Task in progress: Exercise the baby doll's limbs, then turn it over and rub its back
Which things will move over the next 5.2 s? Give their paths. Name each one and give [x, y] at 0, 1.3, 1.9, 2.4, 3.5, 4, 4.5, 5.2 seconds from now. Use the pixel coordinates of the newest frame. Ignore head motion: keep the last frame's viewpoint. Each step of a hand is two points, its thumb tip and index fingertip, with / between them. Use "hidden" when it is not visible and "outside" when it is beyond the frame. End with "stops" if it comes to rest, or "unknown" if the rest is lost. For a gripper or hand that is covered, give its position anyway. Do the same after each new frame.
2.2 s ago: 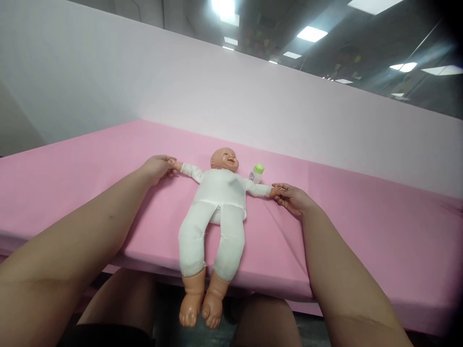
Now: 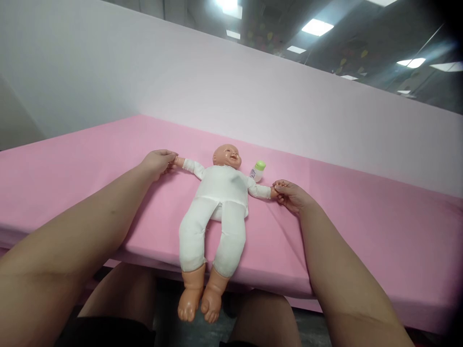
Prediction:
left hand: [179, 157]/[177, 157] [209, 173]/[212, 165] [201, 165]/[200, 161] [188, 161]/[182, 157] [193, 161]/[191, 157] [188, 161]/[184, 156] [209, 181]/[216, 172] [182, 156]/[179, 156]
right hand: [275, 187]/[275, 187] [246, 180]/[249, 168] [253, 178]/[254, 170] [267, 182]/[269, 181] [266, 174]/[277, 162] [270, 177]/[281, 168] [240, 185]/[235, 180] [268, 180]/[273, 178]

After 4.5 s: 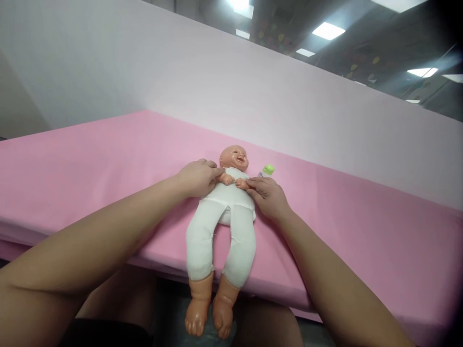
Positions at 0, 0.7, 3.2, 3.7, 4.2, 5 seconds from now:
left hand: [217, 182]/[224, 174] [190, 155]/[187, 155] [226, 179]/[228, 170] [183, 144]/[186, 153] [194, 151]/[191, 149] [222, 167]/[219, 165]
right hand: [249, 189]/[243, 183] [276, 184]/[281, 182] [244, 192]/[239, 177] [279, 185]/[285, 181] [277, 178]/[289, 168] [261, 181]/[264, 170]

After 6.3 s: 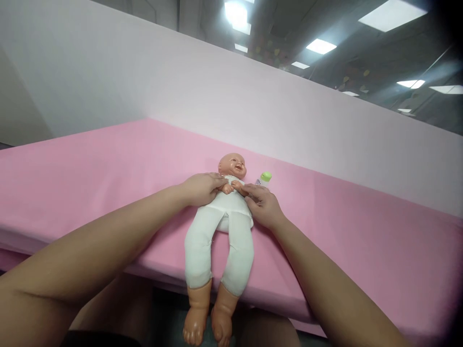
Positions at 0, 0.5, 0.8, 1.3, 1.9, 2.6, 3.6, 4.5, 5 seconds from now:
left hand: [218, 191]/[231, 186] [195, 165]/[192, 158] [184, 167]/[177, 163] [172, 339]/[176, 263] [183, 299]/[189, 255] [232, 193]/[223, 185] [175, 283]/[176, 251] [225, 206]/[219, 187] [186, 266]/[186, 232]
right hand: [249, 199]/[239, 186] [263, 189]/[265, 183] [274, 188]/[273, 187] unknown

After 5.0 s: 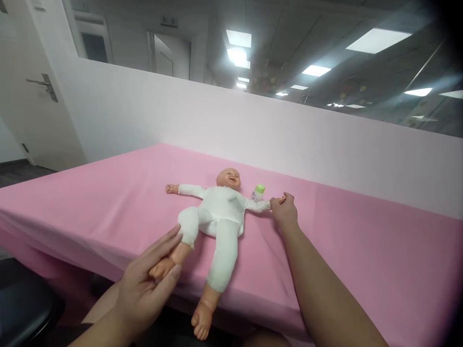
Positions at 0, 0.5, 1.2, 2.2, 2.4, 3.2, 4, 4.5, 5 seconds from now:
left hand: [178, 262]/[179, 233] [180, 271]/[187, 240] [218, 222]/[219, 200] [178, 271]/[174, 235] [194, 237]/[192, 210] [186, 252]/[187, 222] [180, 241]/[182, 217] [208, 217]/[210, 199] [193, 247]/[199, 221]
right hand: [273, 200]/[284, 194] [261, 196]/[270, 188] [237, 206]/[235, 201] [267, 199]/[276, 191] [243, 201]/[246, 190] [254, 197]/[258, 188] [263, 198]/[271, 187] [238, 203]/[232, 197] [257, 199]/[262, 187]

